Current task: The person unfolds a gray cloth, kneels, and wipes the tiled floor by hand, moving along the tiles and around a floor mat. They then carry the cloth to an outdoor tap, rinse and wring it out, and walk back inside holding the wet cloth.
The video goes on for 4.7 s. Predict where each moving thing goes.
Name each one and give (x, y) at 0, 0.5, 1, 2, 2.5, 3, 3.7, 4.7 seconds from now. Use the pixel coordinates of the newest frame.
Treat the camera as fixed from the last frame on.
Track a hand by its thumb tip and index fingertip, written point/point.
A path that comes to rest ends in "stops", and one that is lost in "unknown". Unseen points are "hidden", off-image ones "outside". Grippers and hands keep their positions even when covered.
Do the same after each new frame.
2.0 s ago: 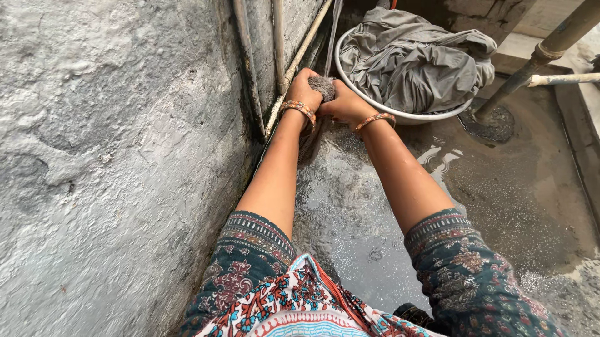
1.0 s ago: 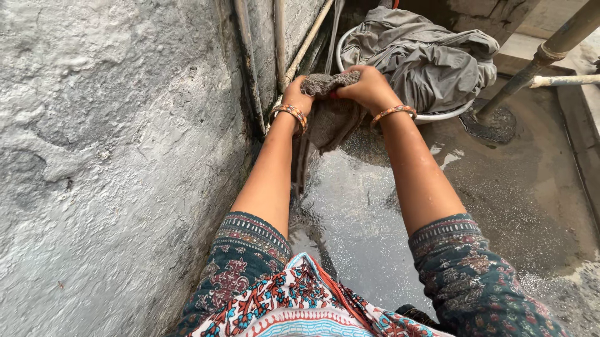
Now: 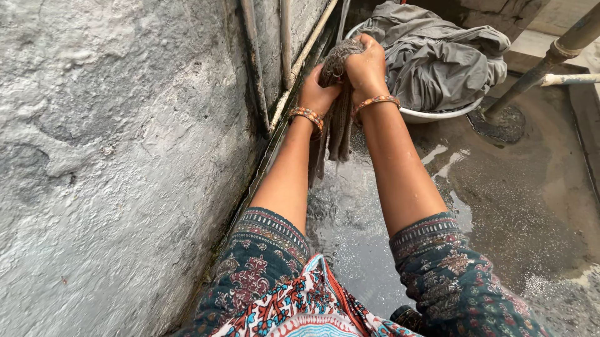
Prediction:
gray mesh cleaning cloth: (337, 84) (342, 74) (341, 73) (329, 83) (350, 79) (339, 76) (360, 89) (351, 108)
left hand: (352, 72)/(346, 46) (338, 58)/(329, 41) (355, 100)/(348, 96) (323, 53)/(315, 31) (352, 47)/(351, 24) (326, 41)/(330, 16) (363, 52)/(379, 40) (355, 96)/(365, 85)
right hand: (343, 50)/(342, 40) (355, 37)/(355, 21) (359, 14)/outside (361, 71)/(376, 34) unknown

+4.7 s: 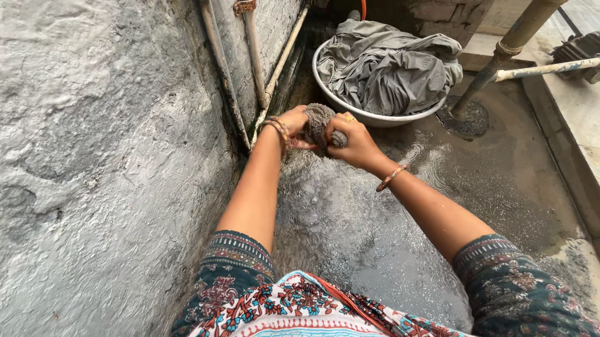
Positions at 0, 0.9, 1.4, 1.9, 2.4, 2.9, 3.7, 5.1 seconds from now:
gray mesh cleaning cloth: (321, 126) (315, 103) (360, 80) (343, 109) (350, 233) (478, 205) hidden hidden
left hand: (323, 116)/(331, 104) (317, 67)/(281, 45) (367, 82)/(360, 42) (332, 79)/(345, 82) (364, 221)/(367, 220) (401, 189)/(400, 190) unknown
right hand: (330, 148)/(333, 138) (342, 115)/(314, 136) (397, 57)/(351, 58) (337, 121)/(339, 113) (332, 263)/(326, 254) (335, 220)/(324, 207) unknown

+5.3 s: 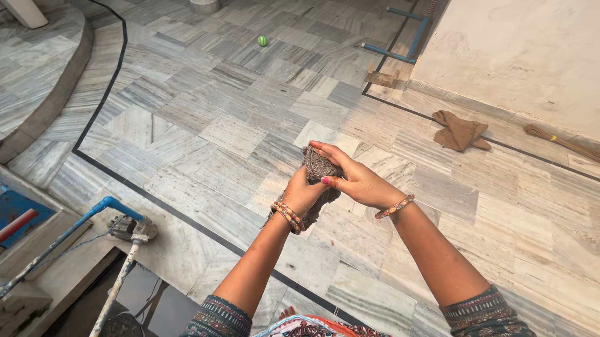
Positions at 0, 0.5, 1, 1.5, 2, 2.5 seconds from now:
gray mesh cleaning cloth: (320, 180) (324, 94) (281, 25) outside outside outside
left hand: (332, 178)/(325, 170) (319, 59)/(320, 67) (278, 1)/(282, 10) outside outside outside
right hand: (322, 182)/(312, 145) (324, 91)/(328, 79) (318, 6)/(314, 13) outside/(318, 5) outside outside

